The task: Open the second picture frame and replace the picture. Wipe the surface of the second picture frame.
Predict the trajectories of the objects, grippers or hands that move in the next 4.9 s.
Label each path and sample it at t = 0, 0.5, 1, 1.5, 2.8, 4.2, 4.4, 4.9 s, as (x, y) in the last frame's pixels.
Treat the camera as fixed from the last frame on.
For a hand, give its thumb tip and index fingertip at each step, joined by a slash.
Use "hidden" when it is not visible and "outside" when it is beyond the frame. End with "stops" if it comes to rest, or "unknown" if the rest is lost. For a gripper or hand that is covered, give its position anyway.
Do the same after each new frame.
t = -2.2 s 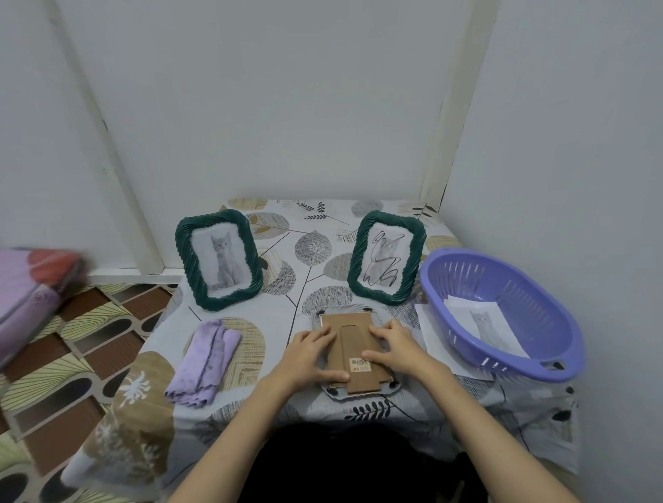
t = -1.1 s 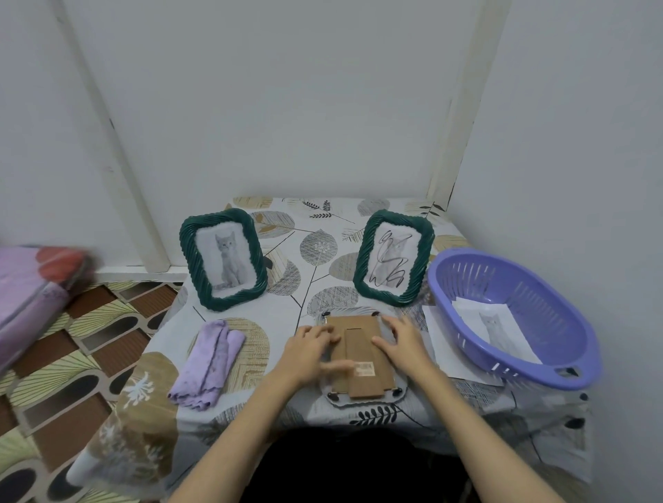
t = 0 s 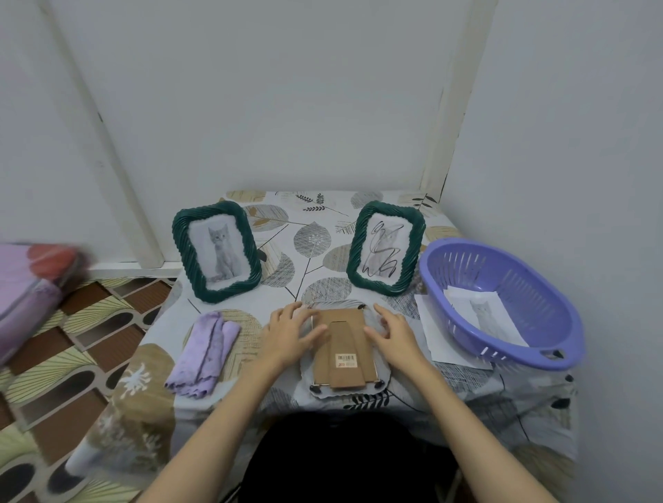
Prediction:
gray picture frame with flower print: (344, 347) (342, 347) (343, 347) (341, 348) (347, 321) (321, 349) stops
lilac cleaning cloth: (203, 354) (203, 354) (203, 354) (203, 354) (203, 354) (212, 349) (218, 354) (330, 329)
left hand: (326, 326)/(319, 307) (347, 371)/(331, 335) (346, 376)/(333, 336) (331, 400)/(324, 361) (290, 311)/(314, 314) (195, 334)/(175, 332) (208, 343)/(195, 332) (290, 299)/(326, 309)
right hand: (364, 327)/(374, 302) (372, 386)/(374, 365) (378, 370)/(377, 363) (357, 375)/(355, 356) (337, 362)/(321, 319) (338, 388)/(355, 337) (336, 384)/(356, 339) (311, 311)/(325, 282)

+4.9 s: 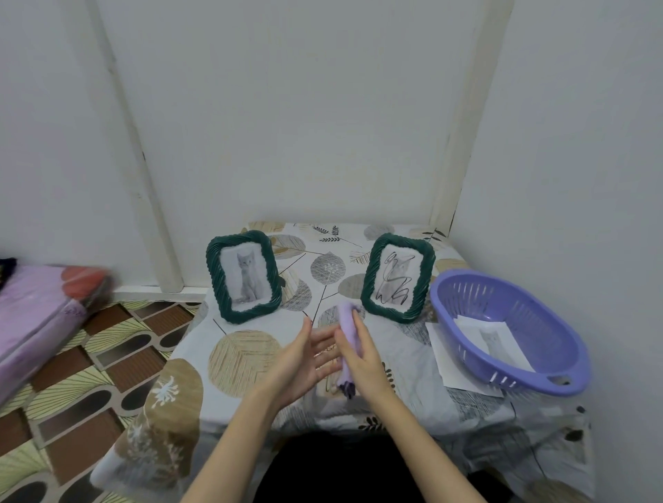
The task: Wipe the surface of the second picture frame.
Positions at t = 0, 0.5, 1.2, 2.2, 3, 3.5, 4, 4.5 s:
lilac cleaning cloth: (348, 347) (354, 363) (345, 333) (341, 343) (337, 341) (335, 335) (329, 349) (329, 348)
left hand: (312, 319)/(344, 330) (320, 354)/(308, 333) (306, 357)/(305, 330) (305, 357)/(306, 331) (307, 358)/(306, 333) (310, 357)/(306, 334) (304, 357)/(304, 334) (303, 356)/(305, 334)
right hand: (331, 330)/(343, 305) (350, 375)/(348, 347) (339, 339)/(340, 325) (327, 352)/(324, 338) (330, 341)/(323, 334) (330, 334)/(333, 323) (324, 354)/(324, 353) (319, 354)/(318, 352)

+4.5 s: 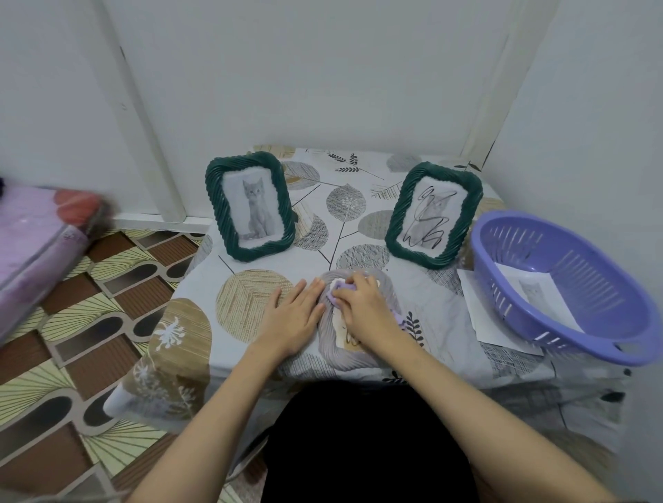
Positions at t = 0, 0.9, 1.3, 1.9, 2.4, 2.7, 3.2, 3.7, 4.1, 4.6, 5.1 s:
lilac cleaning cloth: (352, 296) (350, 305) (368, 313) (370, 335) (379, 342) (376, 307) (371, 290) (361, 288) (364, 314) (366, 301) (366, 317)
right hand: (339, 299)/(337, 297) (337, 307)/(334, 305) (362, 316)/(359, 314) (365, 333)/(361, 332) (378, 341)/(371, 338) (373, 302)/(366, 296) (368, 280)/(363, 274) (348, 272)/(345, 271) (348, 319)/(346, 317) (350, 292)/(351, 292) (340, 327)/(340, 324)

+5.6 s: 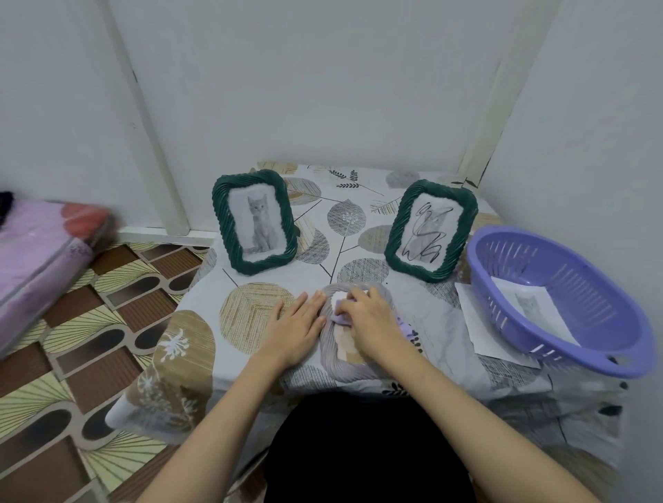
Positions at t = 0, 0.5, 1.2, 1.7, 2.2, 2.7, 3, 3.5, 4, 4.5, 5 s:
lilac cleaning cloth: (368, 325) (384, 330) (387, 329) (391, 326) (369, 318) (375, 337) (373, 330) (385, 337) (409, 330) (362, 305) (376, 333)
right hand: (342, 314)/(342, 313) (342, 347)/(345, 339) (348, 334)/(349, 342) (349, 336)/(352, 344) (348, 326)/(344, 321) (351, 352)/(352, 357) (356, 331)/(350, 329) (373, 356)/(368, 350) (400, 342)/(391, 338) (358, 301)/(351, 298) (368, 337)/(360, 329)

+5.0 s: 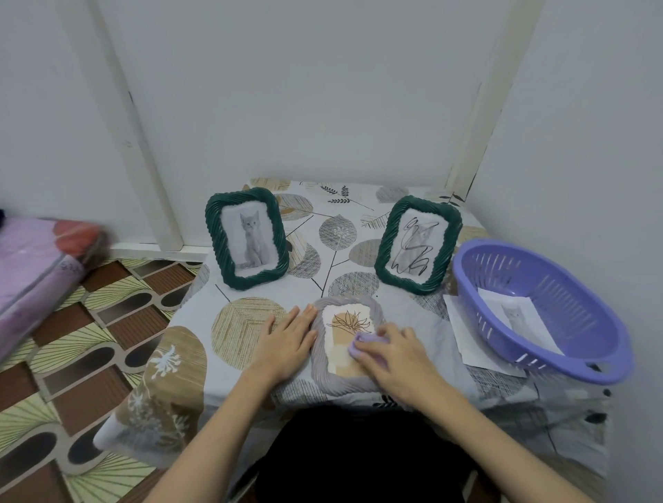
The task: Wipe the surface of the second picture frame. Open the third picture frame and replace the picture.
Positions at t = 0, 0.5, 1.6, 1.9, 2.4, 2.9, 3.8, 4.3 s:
gray picture frame with flower print: (350, 344) (355, 348) (360, 337) (365, 309) (348, 252) (332, 229) stops
lilac cleaning cloth: (368, 346) (376, 325) (250, 337) stops
left hand: (314, 329)/(316, 304) (336, 297)/(340, 280) (337, 330)/(315, 298) (335, 300)/(323, 270) (323, 247)/(313, 217) (312, 227)/(303, 197) (359, 225)/(365, 200) (393, 247)/(383, 209)
right hand: (358, 350)/(351, 342) (370, 330)/(374, 284) (379, 340)/(393, 324) (390, 319)/(401, 289) (374, 239)/(375, 199) (356, 221)/(357, 185) (429, 210)/(428, 186) (449, 234)/(449, 195)

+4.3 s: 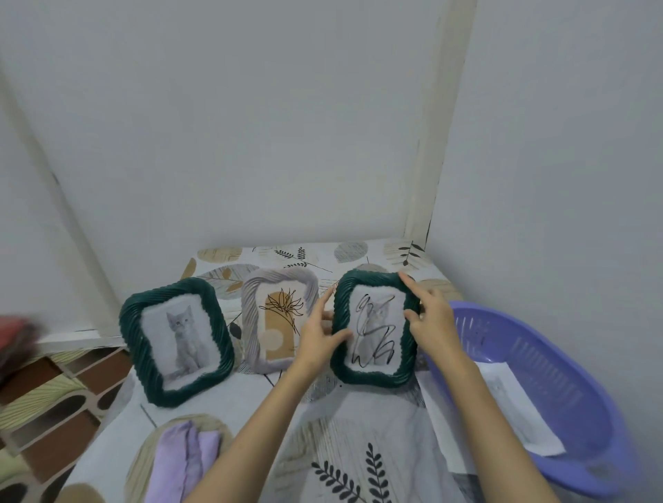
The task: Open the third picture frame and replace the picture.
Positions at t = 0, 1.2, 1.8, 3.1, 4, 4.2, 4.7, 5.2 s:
green picture frame with scribbled cat photo: (376, 329) (326, 441) (321, 449) (320, 450) stops
left hand: (349, 331)/(334, 287) (282, 403)/(276, 361) (281, 390)/(285, 371) (297, 456)/(283, 416) outside outside outside outside/(296, 474)
right hand: (408, 308)/(402, 267) (354, 394)/(346, 365) (349, 388)/(344, 367) (341, 480)/(347, 435) outside/(355, 496) outside/(354, 502) outside outside/(335, 468)

